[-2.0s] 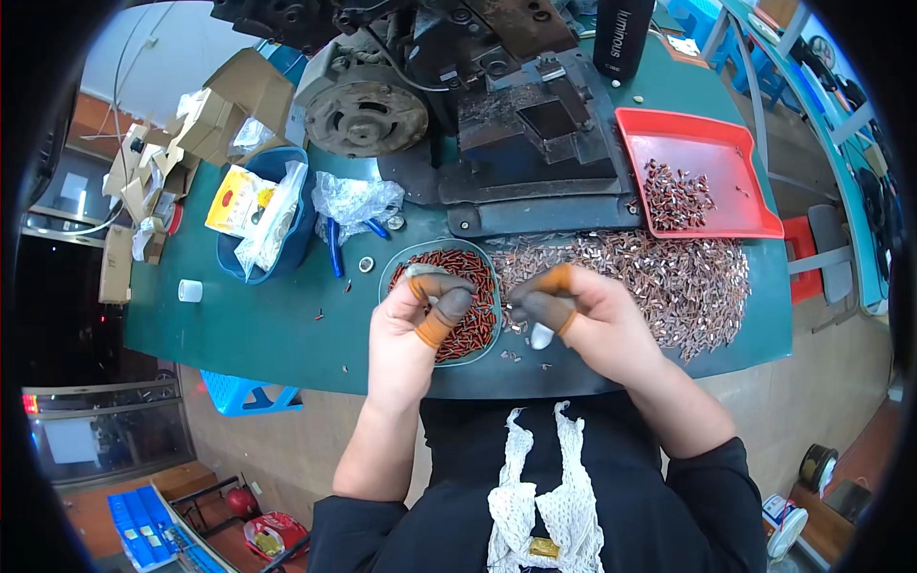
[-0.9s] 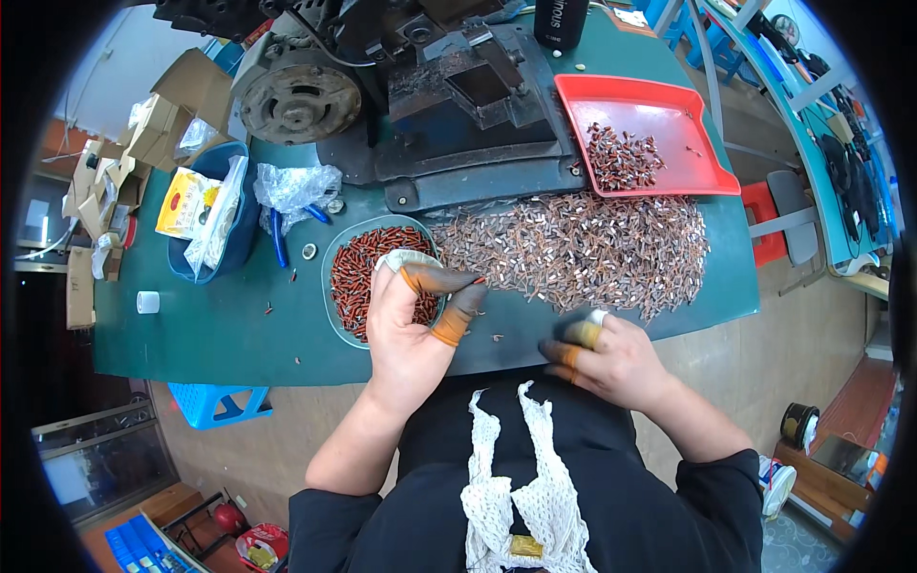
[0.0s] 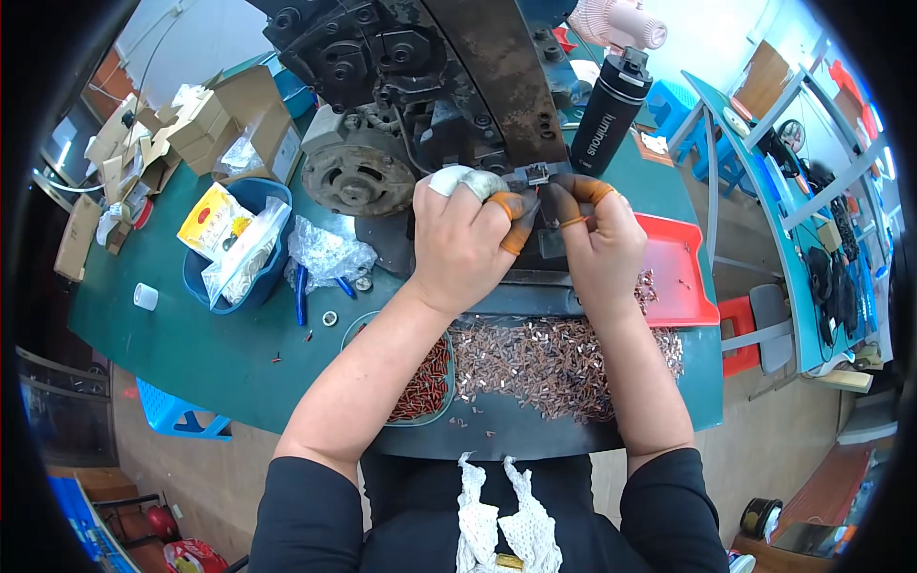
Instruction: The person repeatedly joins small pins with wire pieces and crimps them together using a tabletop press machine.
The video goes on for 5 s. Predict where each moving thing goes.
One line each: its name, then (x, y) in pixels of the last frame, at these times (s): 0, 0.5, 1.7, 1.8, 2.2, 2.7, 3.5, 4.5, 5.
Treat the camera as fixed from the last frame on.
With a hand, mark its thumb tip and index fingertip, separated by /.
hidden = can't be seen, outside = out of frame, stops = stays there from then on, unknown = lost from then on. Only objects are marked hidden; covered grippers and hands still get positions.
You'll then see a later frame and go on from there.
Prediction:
small red wire coil piece: (537, 201) (539, 177) (540, 176) (540, 177) hidden hidden hidden hidden hidden
small red wire coil piece: hidden hidden hidden hidden hidden hidden (490, 373) (480, 370) (516, 250)
left hand: (518, 214)/(513, 204) (522, 204)/(515, 200) (525, 204)/(521, 194) (525, 204)/(521, 194) (490, 289)/(484, 261) (421, 343)/(417, 335) (479, 383)/(470, 364) (476, 382)/(468, 371) (500, 267)/(492, 260)
right hand: (557, 195)/(567, 185) (559, 200)/(569, 188) (561, 192)/(566, 180) (558, 190)/(565, 178) (595, 241)/(596, 234) (583, 327)/(585, 312) (509, 384)/(512, 376) (547, 465)/(543, 450) (562, 218)/(568, 210)

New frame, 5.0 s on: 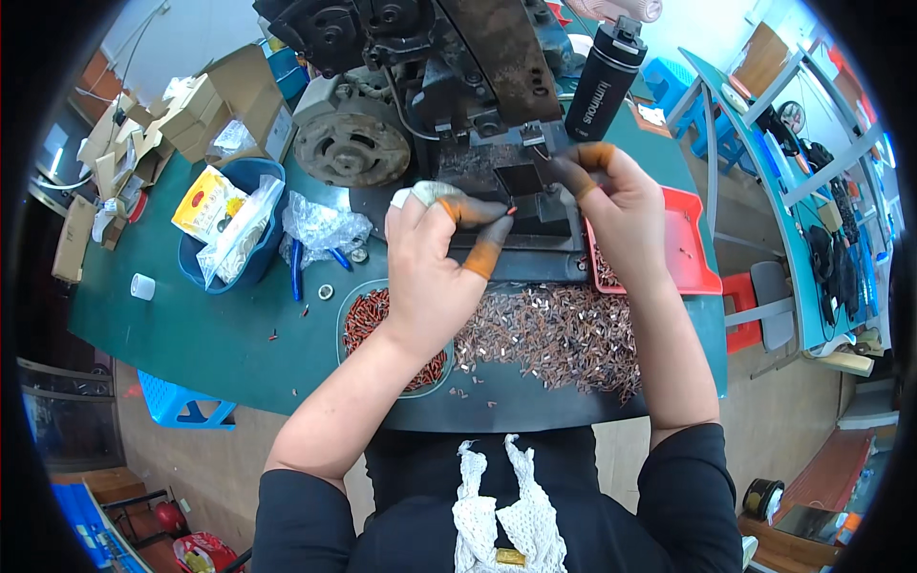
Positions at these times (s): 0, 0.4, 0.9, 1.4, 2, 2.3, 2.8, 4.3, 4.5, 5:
small red wire coil piece: (512, 211) (530, 155) (536, 139) (540, 137) (550, 185) hidden hidden hidden hidden hidden
small red wire coil piece: hidden hidden hidden hidden hidden hidden hidden (520, 356) (515, 356) (478, 336)
small metal pin: (552, 156) (543, 138) (539, 136) (541, 134) (558, 177) hidden hidden hidden hidden hidden
left hand: (496, 228)/(487, 220) (515, 177)/(506, 166) (522, 163)/(512, 158) (522, 162)/(517, 156) (494, 227)/(492, 210) (406, 341)/(390, 308) (409, 325)/(404, 312) (509, 374)/(504, 347) (502, 367)/(495, 346) (476, 347)/(463, 334)
right hand: (558, 179)/(564, 171) (554, 151)/(566, 138) (557, 154)/(566, 142) (559, 157)/(567, 145) (577, 195)/(583, 187) (620, 264)/(630, 250) (507, 322)/(513, 304) (528, 340)/(518, 354) (534, 369)/(531, 361) (550, 399)/(543, 390)

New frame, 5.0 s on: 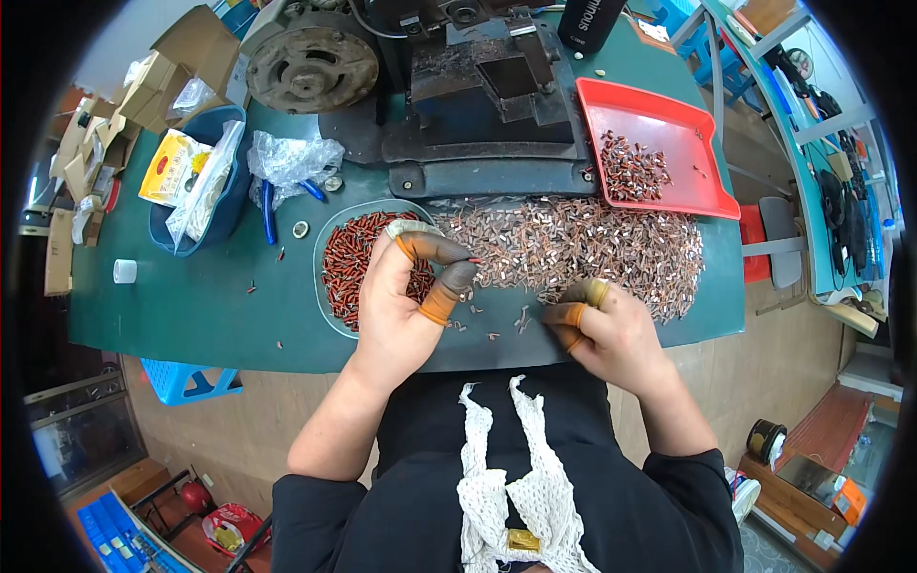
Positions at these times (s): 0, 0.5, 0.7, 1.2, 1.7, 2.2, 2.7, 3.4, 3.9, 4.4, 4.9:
small red wire coil piece: (474, 261) (487, 259) (491, 240) (520, 57) (521, 35) (523, 36) (516, 35) hidden hidden hidden hidden
small red wire coil piece: hidden hidden hidden hidden hidden hidden hidden hidden (442, 253) (448, 261) (512, 276)
left hand: (473, 273)/(457, 259) (478, 271)/(466, 259) (481, 255)/(470, 240) (504, 85)/(500, 68) (510, 67)/(499, 56) (511, 69)/(501, 58) (503, 68)/(492, 54) (411, 243)/(402, 237) (431, 269)/(423, 255) (450, 283)/(437, 250) (507, 292)/(492, 268)
right hand: (560, 330)/(552, 320) (551, 376)/(544, 359) (563, 328)/(569, 320) (545, 42)/(550, 29) (539, 41)/(543, 33) (536, 47)/(541, 40) (530, 47)/(527, 39) (608, 208)/(609, 190) (454, 259)/(450, 245) (453, 258)/(450, 258) (526, 297)/(530, 291)

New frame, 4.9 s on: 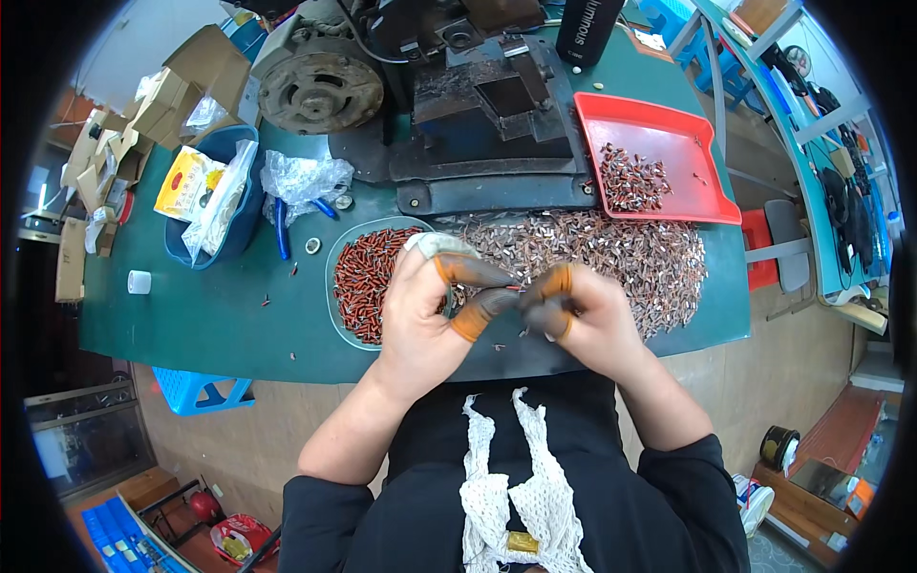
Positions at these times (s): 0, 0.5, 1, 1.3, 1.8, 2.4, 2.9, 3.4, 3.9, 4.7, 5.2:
small red wire coil piece: (514, 288) (492, 282) (515, 178) (516, 79) (520, 58) (522, 54) (513, 56) (513, 54) hidden hidden hidden
small metal pin: hidden hidden hidden (534, 56) (523, 54) (524, 51) (514, 52) (515, 51) hidden hidden hidden
left hand: (510, 303)/(495, 280) (489, 297)/(478, 277) (501, 194)/(491, 177) (505, 101)/(494, 86) (508, 91)/(497, 80) (509, 90)/(500, 79) (493, 98)/(485, 82) (444, 204)/(437, 192) (414, 273)/(407, 255) (400, 266)/(393, 256) (437, 272)/(430, 255)
right hand: (529, 308)/(533, 302) (543, 327)/(547, 311) (569, 134)/(584, 118) (547, 67)/(569, 45) (537, 57)/(569, 46) (541, 60)/(568, 42) (520, 57)/(558, 30) (523, 77)/(541, 53) (525, 63)/(529, 61) (595, 194)/(604, 167) (466, 269)/(458, 262)

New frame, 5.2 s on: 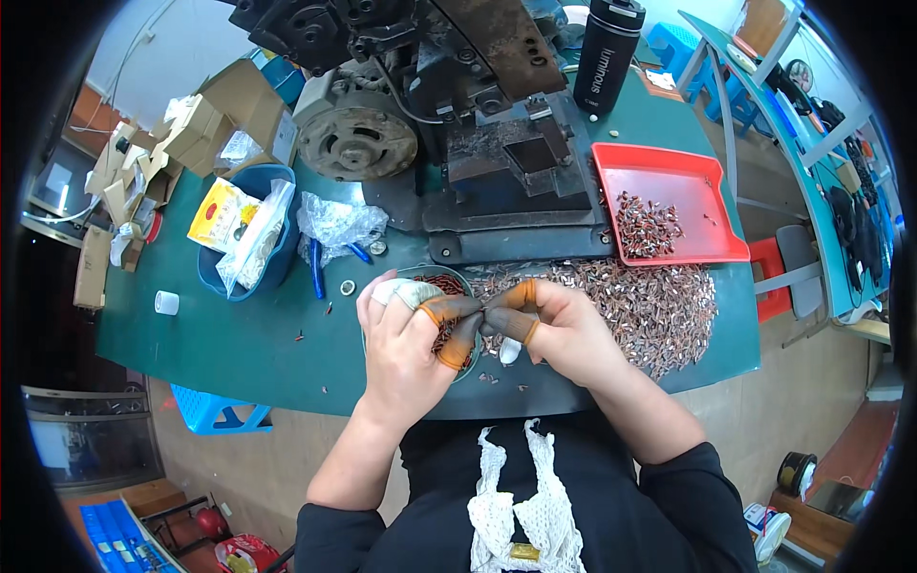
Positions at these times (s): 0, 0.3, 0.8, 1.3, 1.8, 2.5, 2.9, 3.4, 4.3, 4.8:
small red wire coil piece: (483, 307) (497, 325) (518, 328) (507, 343) (504, 331) (498, 238) (533, 127) (543, 118) (582, 176) hidden
small metal pin: hidden hidden hidden hidden (521, 329) (553, 242) (541, 118) (546, 114) (590, 174) hidden
left hand: (467, 319)/(461, 304) (482, 337)/(476, 317) (508, 343)/(497, 322) (499, 358)/(487, 338) (507, 345)/(494, 326) (495, 260)/(488, 250) (522, 152)/(513, 143) (532, 145)/(522, 134) (541, 205)/(541, 187) (394, 334)/(381, 319)
right hand: (494, 317)/(487, 310) (500, 312)/(496, 311) (525, 324)/(521, 327) (561, 361)/(550, 355) (529, 341)/(533, 329) (558, 259)/(557, 260) (559, 115)/(553, 117) (561, 113)/(556, 118) (603, 176)/(608, 174) unknown

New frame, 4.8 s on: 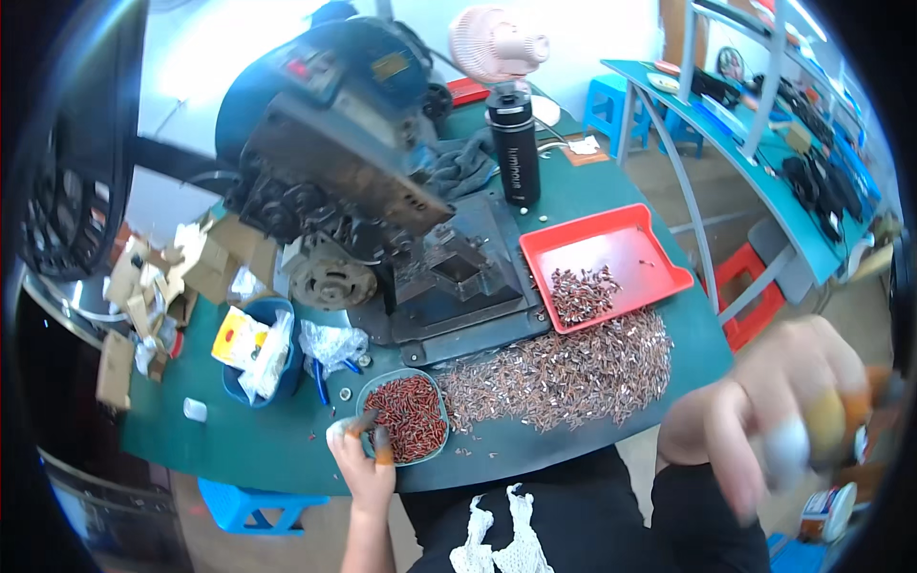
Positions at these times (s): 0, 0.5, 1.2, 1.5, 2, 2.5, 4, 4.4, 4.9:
left hand: (383, 428)/(371, 417) (372, 435)/(344, 420) (378, 429)/(363, 419) (406, 424)/(388, 407) (411, 422)/(397, 412) (416, 418)/(404, 411) (417, 428)/(409, 420) stops

